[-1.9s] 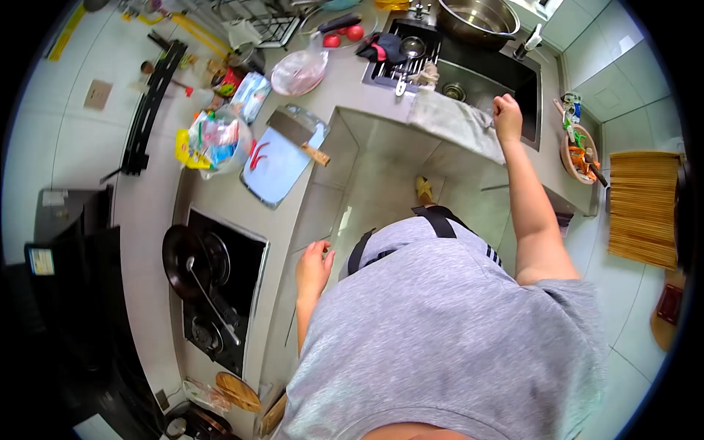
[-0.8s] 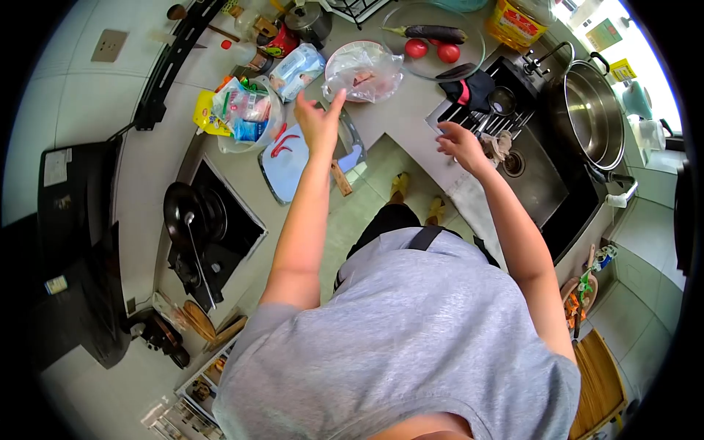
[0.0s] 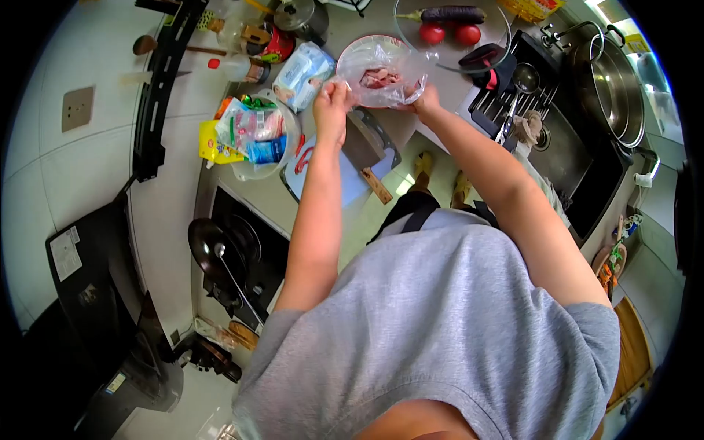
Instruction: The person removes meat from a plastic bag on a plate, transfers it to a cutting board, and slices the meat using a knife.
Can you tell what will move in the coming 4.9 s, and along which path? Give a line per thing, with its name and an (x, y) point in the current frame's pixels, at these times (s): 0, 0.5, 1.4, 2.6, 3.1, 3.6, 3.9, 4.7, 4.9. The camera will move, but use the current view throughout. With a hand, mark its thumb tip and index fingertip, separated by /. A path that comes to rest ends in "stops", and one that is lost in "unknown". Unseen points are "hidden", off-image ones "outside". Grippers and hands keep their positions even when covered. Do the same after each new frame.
red-rimmed white plate: (376, 70) (419, 121) (431, 108) stops
clear plastic bag: (383, 80) (423, 127) (436, 123) (426, 115) stops
cleaver with wooden handle: (363, 157) (363, 157) (348, 147) (586, 197) (601, 179) (606, 164) (604, 161) (606, 164) (607, 171)
large piece of red meat: (380, 78) (416, 128) (432, 128) hidden hidden hidden hidden hidden hidden
left hand: (341, 84)/(346, 89) (371, 127)/(381, 126) (369, 186)/(361, 184) (580, 216)/(572, 213) (599, 193)/(592, 195) (603, 174)/(600, 179) (605, 171)/(603, 174) (605, 176)/(606, 174) (605, 181)/(605, 180)
right hand: (403, 86)/(404, 80) (450, 142)/(449, 126) (472, 136)/(466, 124) (639, 169)/(644, 169) (639, 150)/(635, 146) stops

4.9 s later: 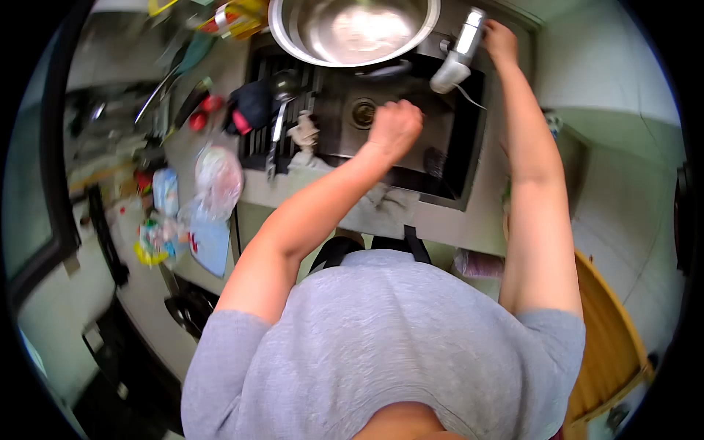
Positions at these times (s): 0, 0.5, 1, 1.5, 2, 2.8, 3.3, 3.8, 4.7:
red-rimmed white plate: (219, 177) (219, 177) (219, 177) (219, 177) (219, 177) (219, 177) (219, 177) (219, 178) (262, 216)
clear plastic bag: (216, 186) (216, 186) (216, 186) (216, 186) (218, 188) (242, 166) (248, 177) (253, 168) (309, 200)
cleaver with wooden handle: (418, 101) (342, 164) (223, 247) (192, 240) (202, 221) stops
large piece of red meat: hidden (209, 199) (209, 199) (209, 199) (209, 199) (209, 199) (213, 200) (220, 194) (269, 237)
left hand: (412, 119)/(409, 118) (317, 199)/(320, 183) (228, 296)/(213, 288) (206, 266)/(195, 265) (217, 248)/(207, 248) (210, 198)/(193, 189) (222, 212)/(193, 197) (219, 203)/(197, 192) (240, 223)/(222, 183)
right hand: (484, 26)/(482, 23) (475, 50)/(484, 36) (452, 144)/(460, 121) (324, 195)/(317, 177) (193, 225)/(185, 210) (215, 161)/(213, 155) (221, 192)/(233, 169) (237, 172)/(244, 160) (296, 205)/(294, 192)

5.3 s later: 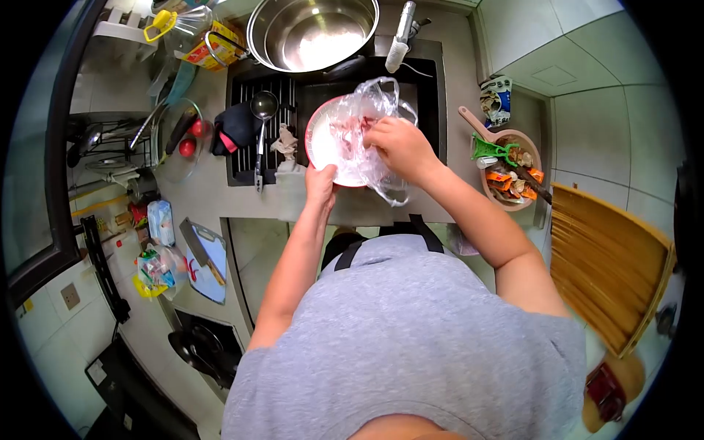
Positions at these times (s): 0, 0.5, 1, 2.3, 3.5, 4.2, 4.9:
red-rimmed white plate: (350, 141) (367, 121) (367, 112) (373, 115) (371, 111) (365, 117) (344, 146)
clear plastic bag: (372, 134) (388, 106) (392, 98) (390, 108) (379, 106) (377, 113) (356, 142)
large piece of red meat: (354, 131) (381, 106) (382, 99) (388, 113) (376, 105) (382, 116) (360, 145)
left hand: (337, 167)/(333, 150) (363, 146)/(358, 135) (366, 135)/(358, 125) (363, 129)/(363, 126) (359, 124)/(356, 119) (354, 131)/(350, 128) (329, 166)/(327, 156)
right hand: (379, 151)/(370, 141) (430, 37)/(429, 28) (425, 21)/(417, 20) (400, 117)/(392, 110) (372, 110)/(370, 88) (421, 26)/(423, 15) (376, 131)/(373, 118)

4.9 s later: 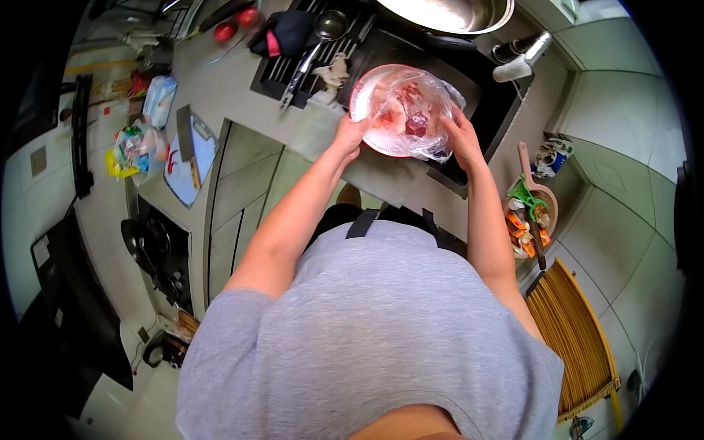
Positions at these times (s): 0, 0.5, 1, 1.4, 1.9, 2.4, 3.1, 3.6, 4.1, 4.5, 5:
red-rimmed white plate: (397, 110) (337, 139) (327, 139) stops
clear plastic bag: (412, 113) (347, 139) (321, 145) (330, 142) (321, 144) (314, 143) (300, 148) (287, 150) (287, 150) (287, 150) (298, 150)
large piece of red meat: (415, 119) (349, 145) (323, 152) (328, 146) (329, 143) (330, 146) (323, 130) (208, 133) (179, 179) (184, 183) (184, 185)
left hand: (373, 121)/(374, 110) (308, 145)/(306, 136) (290, 140)/(284, 131) (287, 123)/(287, 126) (288, 126)/(286, 128) (289, 131)/(286, 127) (285, 142)/(279, 131) (216, 136)/(217, 120) (181, 183)/(175, 175) (175, 174)/(171, 170) (173, 168)/(168, 163)
right hand: (440, 117)/(442, 102) (373, 155)/(376, 133) (356, 141)/(363, 123) (330, 151)/(325, 124) (326, 134)/(330, 124) (323, 133)/(326, 125) (316, 134)/(322, 123) (203, 135)/(210, 119) (177, 159)/(178, 146) (206, 134)/(206, 121) (308, 140)/(308, 126)

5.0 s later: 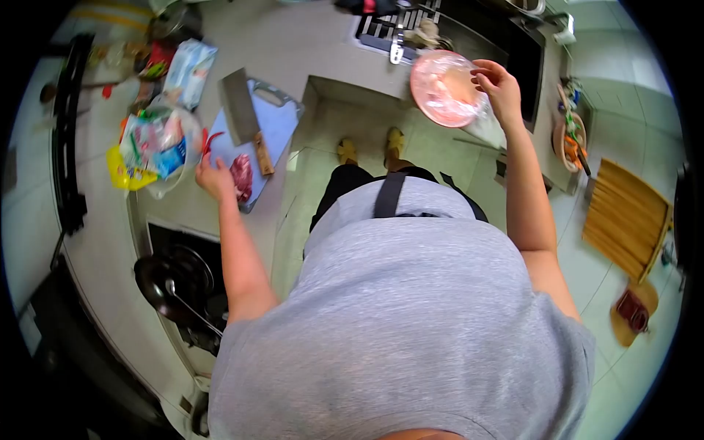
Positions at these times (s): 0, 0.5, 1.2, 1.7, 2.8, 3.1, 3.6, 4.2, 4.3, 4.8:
pale fatty piece of meat: hidden (441, 85) (442, 86) (467, 76) (329, 77) (215, 171) (218, 179) stops
small fatty scrap of meat: hidden hidden hidden hidden hidden hidden hidden (432, 85) (431, 88) (464, 83)
left hand: (218, 159)/(208, 153) (437, 94)/(445, 87) (433, 100)/(439, 89) (467, 84)/(466, 71) (335, 88)/(322, 85) (214, 175)/(208, 179) (218, 180)/(207, 183) (427, 84)/(429, 77) (431, 87)/(434, 80) (452, 92)/(450, 90)
right hand: (477, 75)/(473, 64) (442, 95)/(447, 82) (445, 96)/(443, 86) (472, 82)/(473, 72) (456, 103)/(446, 97) (454, 102)/(447, 97) (450, 98)/(451, 95) (432, 91)/(433, 81) (428, 89)/(430, 81) (465, 87)/(465, 81)

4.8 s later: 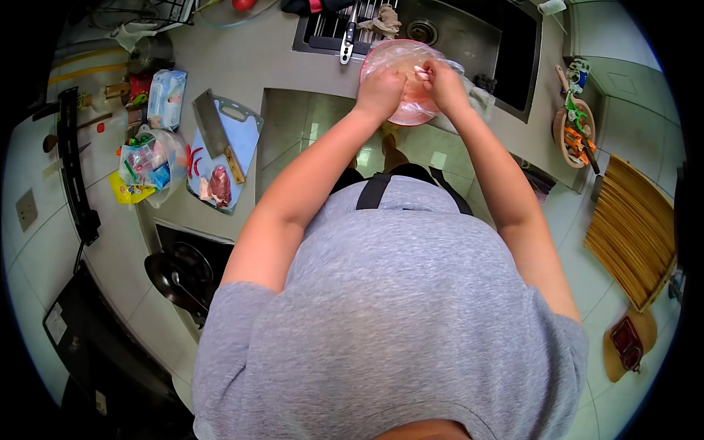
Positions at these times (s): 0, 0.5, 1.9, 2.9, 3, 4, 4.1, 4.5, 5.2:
small fatty scrap of meat: (422, 74) (432, 76) (410, 61) (210, 140) (195, 171) (201, 167) stops
left hand: (402, 88)/(401, 86) (406, 90)/(406, 89) (422, 71)/(413, 59) (219, 138)/(213, 135) (202, 169)/(195, 167) (305, 108)/(305, 94) (355, 108)/(357, 92) (382, 103)/(384, 92) (370, 73)/(370, 72)
right hand: (423, 79)/(424, 71) (434, 85)/(435, 73) (432, 63)/(423, 57) (418, 80)/(411, 69) (416, 83)/(410, 71) (404, 97)/(395, 82) (400, 114)/(391, 93) (428, 101)/(422, 94) (451, 86)/(451, 75)

